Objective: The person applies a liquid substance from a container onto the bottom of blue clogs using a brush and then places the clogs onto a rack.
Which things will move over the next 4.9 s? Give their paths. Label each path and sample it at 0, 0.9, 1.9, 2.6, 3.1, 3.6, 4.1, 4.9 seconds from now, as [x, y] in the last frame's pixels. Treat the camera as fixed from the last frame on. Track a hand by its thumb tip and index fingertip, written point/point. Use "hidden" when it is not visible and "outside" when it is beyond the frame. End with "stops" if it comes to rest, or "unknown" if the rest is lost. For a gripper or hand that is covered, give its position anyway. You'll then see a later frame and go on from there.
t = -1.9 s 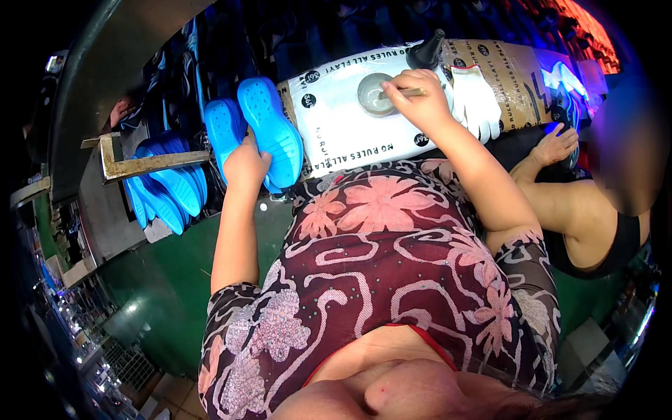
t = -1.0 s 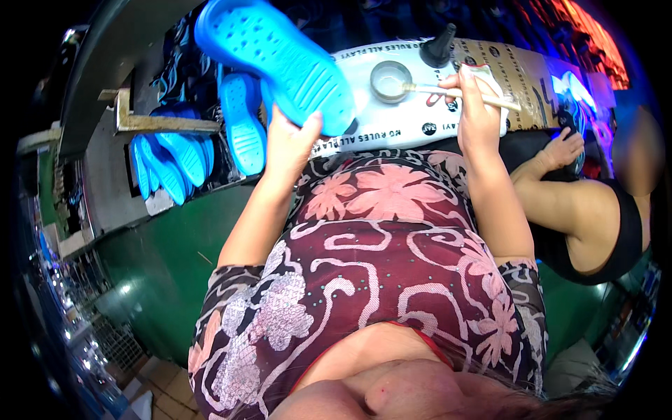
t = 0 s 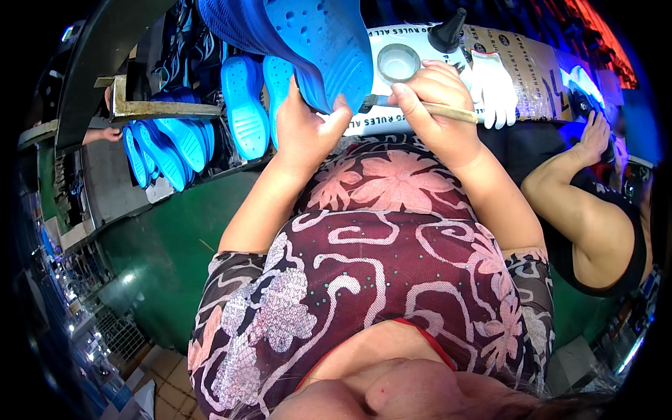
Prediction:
wooden-handled brush: [420, 107] [420, 116] [486, 114] [484, 129] [434, 101] [450, 100] [411, 112] [411, 116]
blue clog: [304, 37] [300, 47] [332, 21] hidden hidden hidden hidden hidden
blue clog: [246, 107] [246, 107] [246, 107] [246, 107] [232, 109] [245, 97] [260, 53] [274, 53]
left hand: [341, 99]/[318, 64] [343, 97]/[321, 69] [336, 108]/[340, 47] outside [228, 140]/[219, 137] [239, 118]/[249, 116] [305, 107]/[300, 91] [316, 113]/[302, 85]
right hand: [395, 92]/[404, 102] [392, 101]/[404, 112] [480, 92]/[470, 105] [486, 110]/[471, 119] [427, 83]/[416, 99] [440, 78]/[427, 95] [392, 87]/[388, 103] [389, 95]/[392, 108]

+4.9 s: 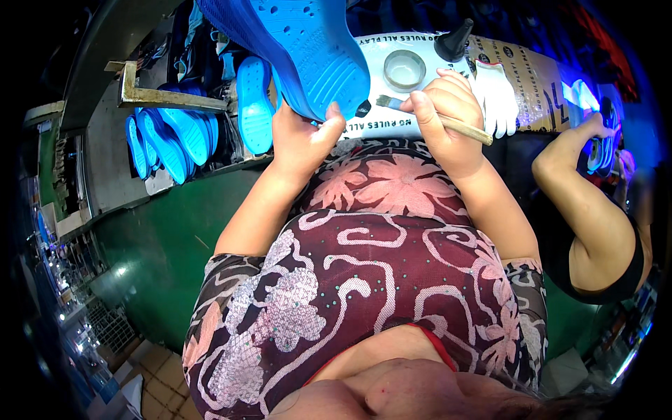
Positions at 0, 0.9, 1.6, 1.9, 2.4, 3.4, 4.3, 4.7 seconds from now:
wooden-handled brush: [433, 117] [424, 121] [503, 124] [500, 146] [482, 143] [389, 60] [412, 63] [354, 105]
blue clog: [302, 44] [294, 46] outside [575, 79] hidden hidden hidden hidden
blue clog: [305, 105] [305, 105] [305, 105] [305, 105] [287, 105] [264, 106] [208, 52] [201, 53]
left hand: [337, 108]/[325, 80] [341, 108]/[332, 86] [309, 85]/[293, 42] [516, 73]/[510, 56] [535, 0]/outside [258, 125]/[250, 115] [276, 94]/[249, 68] [284, 97]/[251, 64]
right hand: [413, 95]/[414, 108] [398, 104]/[404, 116] [476, 100]/[466, 116] [492, 125]/[477, 134] [484, 121]/[466, 129] [371, 55]/[381, 62] [407, 39]/[390, 56] [333, 87]/[339, 102]

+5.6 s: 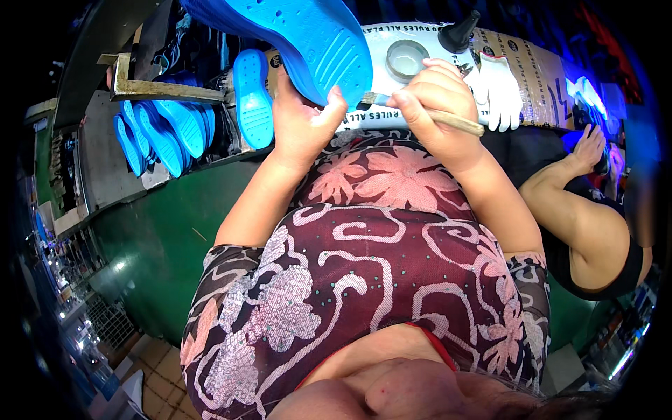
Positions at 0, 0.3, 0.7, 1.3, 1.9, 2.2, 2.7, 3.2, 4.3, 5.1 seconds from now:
wooden-handled brush: [422, 111] [432, 112] [433, 111] [426, 109] [420, 124] [453, 120] [505, 128] [493, 124] [449, 94] [397, 108]
blue clog: [299, 37] [294, 35] [288, 36] [318, 42] [326, 47] [303, 36] [471, 41] hidden hidden hidden
blue clog: [253, 99] [253, 99] [253, 99] [253, 99] [253, 99] [253, 99] [253, 99] hidden [210, 79] [269, 36]
left hand: [336, 89]/[303, 54] [340, 89]/[303, 53] [341, 89]/[305, 55] [341, 83]/[307, 49] [347, 97]/[307, 49] [343, 90]/[303, 51] [447, 88]/[447, 41] unknown
right hand: [398, 94]/[406, 103] [404, 96]/[413, 105] [408, 92]/[410, 104] [399, 90]/[409, 101] [394, 111]/[406, 116] [426, 100]/[433, 111] [489, 101]/[481, 115] [496, 104]/[480, 113] [448, 70]/[434, 87] [378, 87]/[383, 104]

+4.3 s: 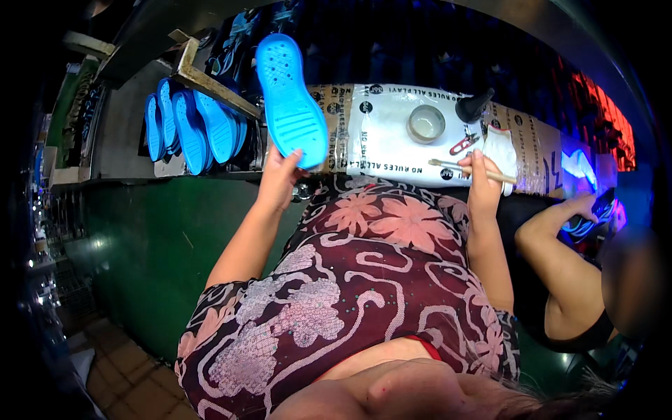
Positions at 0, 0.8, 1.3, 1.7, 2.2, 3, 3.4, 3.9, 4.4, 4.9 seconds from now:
wooden-handled brush: [471, 170] [438, 177] [446, 175] [444, 180] [441, 180] [448, 179] [479, 184] [489, 202] [466, 176] [262, 112]
blue clog: [291, 102] [373, 98] [369, 102] [370, 101] [360, 100] [368, 107] [398, 78] hidden hidden hidden
left hand: [299, 146]/[298, 135] [372, 144]/[360, 115] [370, 147]/[357, 118] [371, 149]/[362, 122] [370, 144]/[354, 115] [371, 148]/[358, 120] [366, 135]/[366, 92] unknown
right hand: [476, 152]/[461, 162] [430, 160]/[427, 172] [434, 157]/[432, 168] [432, 163]/[429, 171] [429, 165]/[427, 173] [440, 165]/[438, 172] [476, 168]/[468, 173] [493, 188]/[481, 191] [477, 162]/[449, 165] [253, 112]/[247, 102]

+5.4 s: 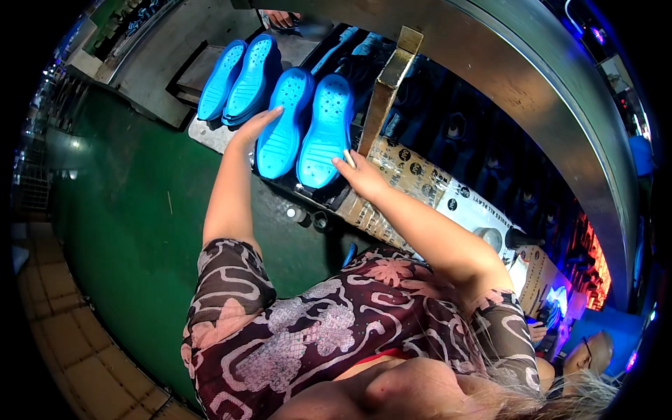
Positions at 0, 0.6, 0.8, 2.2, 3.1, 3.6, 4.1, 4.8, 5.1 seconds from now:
wooden-handled brush: [350, 160] [388, 206] [413, 218] [512, 280] [510, 284] [508, 289] [511, 292] stops
blue clog: [327, 131] [357, 207] [388, 219] [427, 201] [502, 210] [513, 222] [513, 225] [509, 222] [509, 221]
stack of blue clogs: [284, 124] [317, 231] [353, 250] [490, 235] stops
left hand: [282, 108]/[284, 115] [306, 222]/[303, 216] [335, 230]/[330, 222] [378, 210]/[374, 196] [470, 242]/[468, 218] [482, 247]/[479, 221] stops
right hand: [331, 165]/[349, 155] [369, 222]/[372, 207] [394, 236]/[394, 214] [538, 272]/[515, 262] [520, 279]/[507, 277] [509, 284]/[504, 283] stops

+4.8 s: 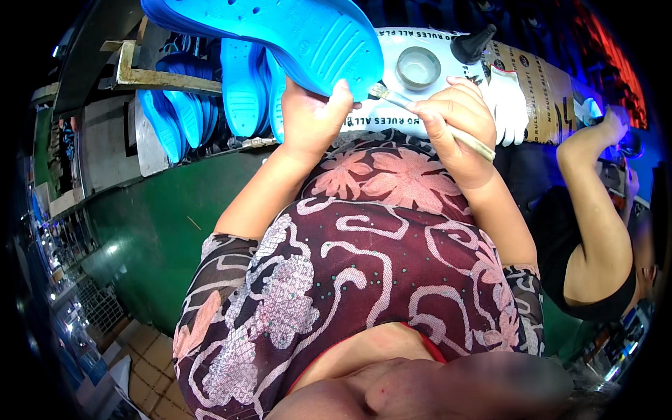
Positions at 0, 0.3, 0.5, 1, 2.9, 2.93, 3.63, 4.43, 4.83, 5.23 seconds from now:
wooden-handled brush: [430, 118] [436, 119] [438, 127] [449, 123] [436, 131] [440, 132] [455, 124] [491, 137] [495, 153] [480, 146]
blue clog: [289, 34] [284, 34] [269, 34] [272, 39] [255, 47] [255, 47] [281, 43] outside hidden hidden
left hand: [344, 79]/[333, 57] [344, 81]/[329, 56] [340, 80]/[333, 60] [335, 74]/[329, 57] [340, 83]/[332, 65] [340, 83]/[332, 64] [334, 77]/[324, 55] [335, 79]/[327, 22] unknown
right hand: [425, 111]/[423, 112] [427, 111]/[424, 111] [427, 118]/[423, 119] [441, 112]/[429, 114] [428, 115]/[423, 120] [432, 114]/[425, 119] [452, 108]/[438, 113] [492, 120]/[476, 125] [501, 136]/[484, 140] [488, 132]/[469, 134]

